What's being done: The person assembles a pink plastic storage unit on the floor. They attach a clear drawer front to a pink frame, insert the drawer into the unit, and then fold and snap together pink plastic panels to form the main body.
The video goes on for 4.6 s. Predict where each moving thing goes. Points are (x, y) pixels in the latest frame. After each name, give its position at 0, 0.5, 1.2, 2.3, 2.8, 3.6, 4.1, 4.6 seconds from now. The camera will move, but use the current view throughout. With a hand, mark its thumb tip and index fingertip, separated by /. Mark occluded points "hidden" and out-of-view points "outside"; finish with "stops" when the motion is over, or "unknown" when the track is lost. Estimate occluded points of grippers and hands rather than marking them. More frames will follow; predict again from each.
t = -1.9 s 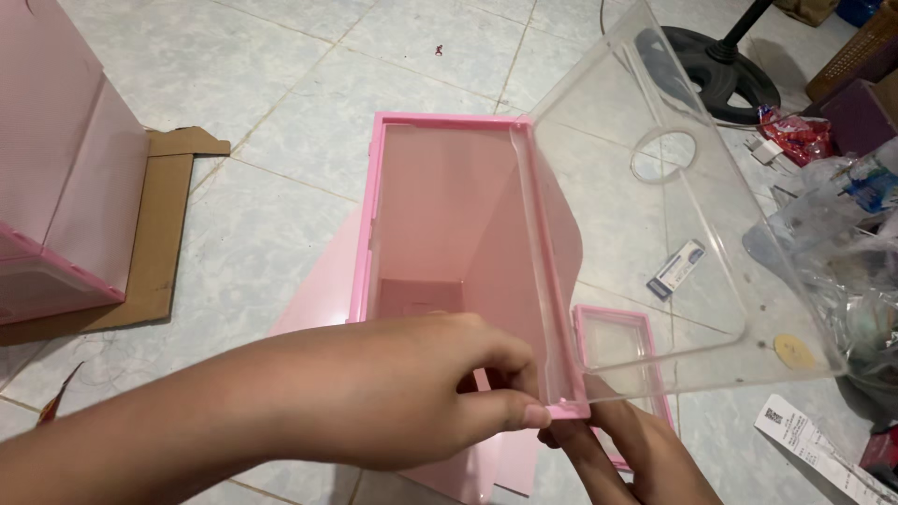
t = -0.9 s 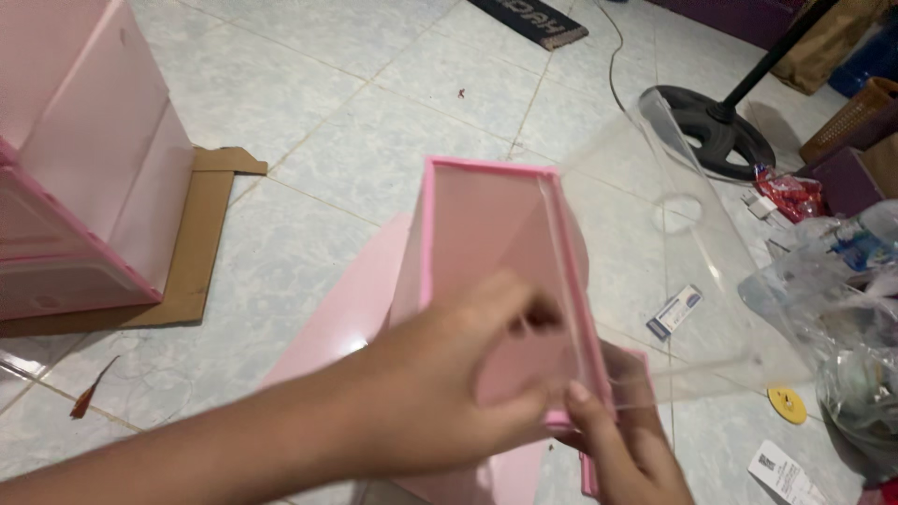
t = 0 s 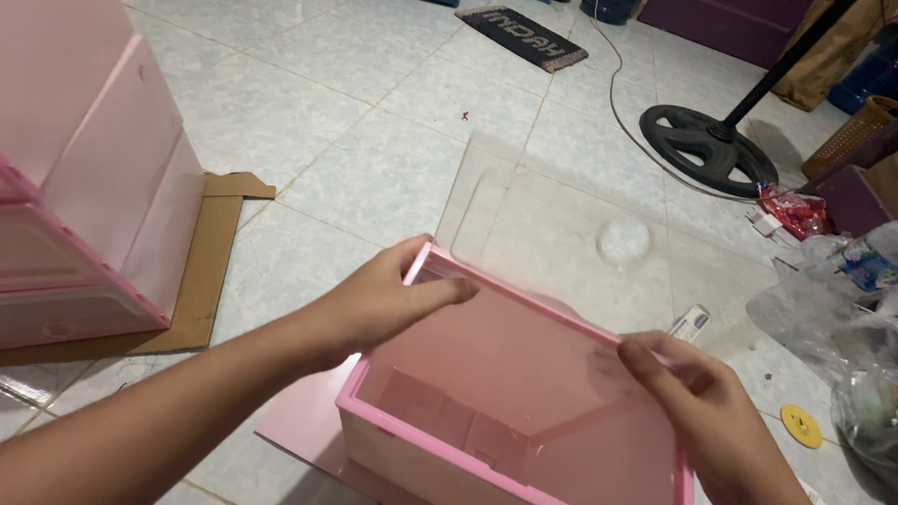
pink plastic storage box with clear hinged door: (519, 393) (513, 410) (506, 399) (514, 382) (517, 387) (512, 393) (504, 399) (506, 391)
left hand: (472, 286)/(467, 277) (483, 314)/(481, 326) (460, 324)/(467, 318) (494, 324)/(494, 291) (482, 301)/(468, 303) (482, 282)/(470, 297) (462, 313)/(452, 310) (472, 278)/(462, 299)
right hand: (634, 346)/(622, 356) (597, 352)/(575, 327) (604, 364)/(581, 339) (609, 357)/(581, 349) (608, 349)/(591, 338) (603, 347)/(599, 353) (640, 305)/(645, 299) (651, 306)/(643, 290)

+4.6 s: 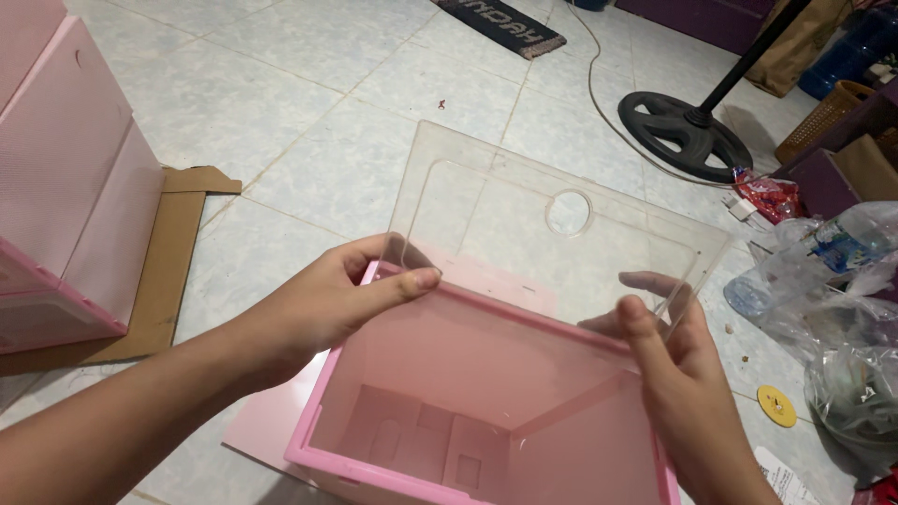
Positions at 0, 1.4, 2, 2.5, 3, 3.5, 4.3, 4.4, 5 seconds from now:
pink plastic storage box with clear hinged door: (480, 390) (484, 383) (532, 326) (536, 309) (537, 282) (528, 284) (529, 293) (524, 293) (508, 287)
left hand: (440, 272)/(431, 294) (432, 266)/(419, 275) (432, 262)/(447, 246) (439, 325)/(426, 275) (460, 356)/(465, 299) (497, 384)/(512, 313) (525, 400)/(503, 333) (525, 403)/(503, 337) (515, 421)/(457, 278)
right hand: (630, 295)/(622, 278) (628, 414)/(644, 329) (452, 427)/(473, 392) (533, 396)/(538, 376) (551, 392)/(550, 362) (536, 384)/(549, 357) (557, 394)/(590, 374) (555, 393)/(586, 373) (503, 436)/(528, 369)

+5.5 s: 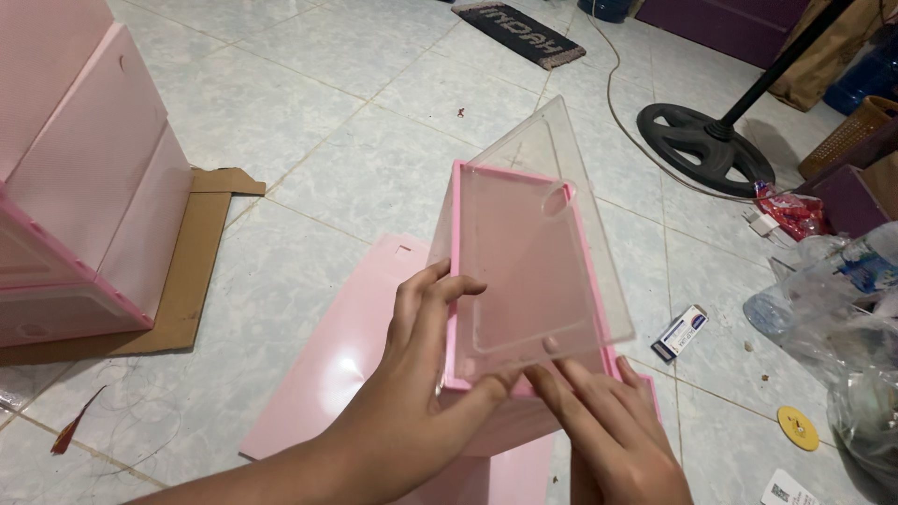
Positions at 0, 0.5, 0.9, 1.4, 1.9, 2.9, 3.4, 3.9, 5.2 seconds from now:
pink plastic storage box with clear hinged door: (522, 302) (519, 322) (525, 365) (535, 365) (536, 367) (533, 368) (535, 367) (544, 366) (545, 376)
left hand: (505, 384)/(480, 288) (440, 284)/(449, 261) (446, 238)/(453, 247) (484, 270)/(474, 267) (478, 285)/(463, 266) (509, 276)/(510, 278) (522, 273)/(513, 274) (521, 274)/(517, 273) (433, 456)/(426, 435)
right hand: (573, 416)/(545, 369) (552, 425)/(530, 383) (682, 315)/(776, 262) (635, 301)/(634, 283) (602, 319)/(656, 272) (632, 314)/(598, 280) (631, 314)/(586, 299) (619, 316)/(603, 310) (526, 474)/(542, 442)

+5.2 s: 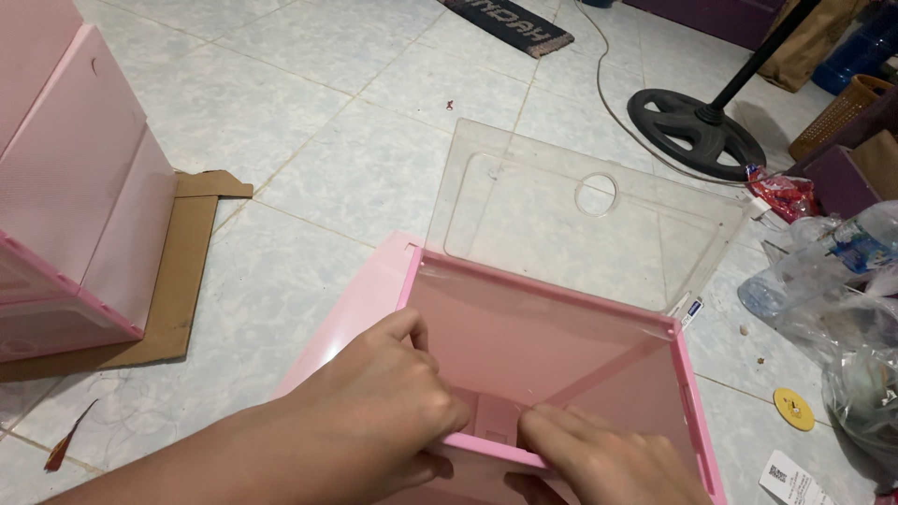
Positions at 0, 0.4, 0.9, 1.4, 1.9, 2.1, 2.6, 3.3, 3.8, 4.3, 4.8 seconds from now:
pink plastic storage box with clear hinged door: (540, 379) (534, 381) (530, 377) (545, 378) (525, 372) (538, 386) (527, 393) (517, 410) (507, 385) (525, 389) (525, 365)
left hand: (425, 469)/(417, 449) (438, 478)/(411, 438) (496, 472)/(428, 446) (400, 297)/(374, 250) (394, 334)/(397, 270) (403, 344)/(402, 294) (446, 273)/(456, 275) (396, 285)/(411, 250) (391, 268)/(430, 222) (436, 262)/(457, 226) (441, 320)/(466, 316)
right hand: (524, 479)/(540, 445) (613, 481)/(610, 430) (586, 496)/(595, 427) (521, 462)/(517, 424) (626, 385)/(654, 328) (664, 339)/(695, 294) (636, 347)/(635, 340) (773, 382)/(845, 332) (494, 465)/(516, 437) (493, 476)/(507, 442) (617, 416)/(658, 349)

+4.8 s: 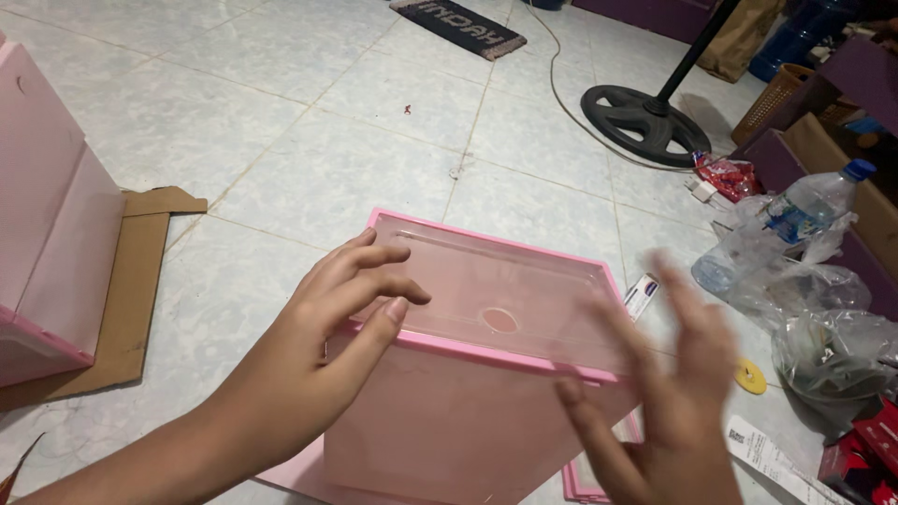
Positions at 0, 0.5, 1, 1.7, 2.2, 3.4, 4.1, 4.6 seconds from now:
pink plastic storage box with clear hinged door: (477, 351) (478, 348) (477, 330) (486, 372) (490, 387) (491, 375) (487, 396) (475, 382)
left hand: (392, 314)/(419, 310) (416, 367)/(427, 296) (442, 337)/(447, 261) (408, 476)/(383, 419) (420, 359)/(464, 333) (370, 329)/(367, 248) (371, 320)/(374, 253) (378, 284)/(386, 294)
right hand: (566, 390)/(596, 323) (549, 386)/(542, 324) (550, 348)/(541, 285) (489, 480)/(483, 406) (501, 456)/(502, 445) (387, 413)/(424, 281) (594, 351)/(591, 317) (593, 342)/(594, 306)

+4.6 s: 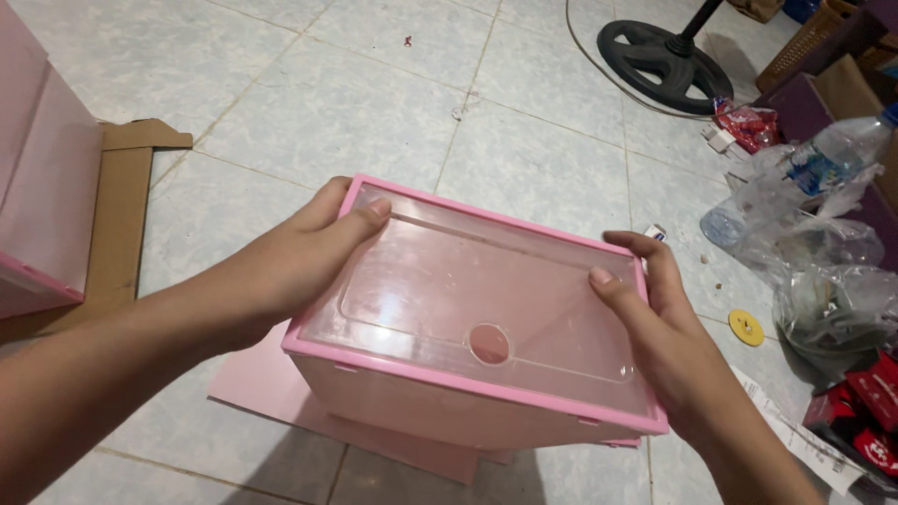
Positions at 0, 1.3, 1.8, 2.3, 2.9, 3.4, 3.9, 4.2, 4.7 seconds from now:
pink plastic storage box with clear hinged door: (477, 311) (485, 296) (543, 256) (511, 233) (504, 247) (505, 278) (518, 275) (518, 268) (515, 276)
left hand: (378, 206)/(386, 222) (453, 400)/(454, 341) (286, 117)/(351, 139) (366, 276)/(379, 232) (402, 276)/(393, 179) (444, 296)/(425, 249) (445, 302)/(445, 206) (442, 274)/(375, 158) (428, 266)/(377, 204)
right hand: (602, 273)/(604, 240) (567, 352)/(583, 277) (739, 283)/(685, 255) (600, 315)/(587, 317) (607, 326)/(669, 249) (533, 360)/(549, 269) (508, 371)/(521, 272) (608, 313)/(675, 208) (547, 355)/(605, 225)

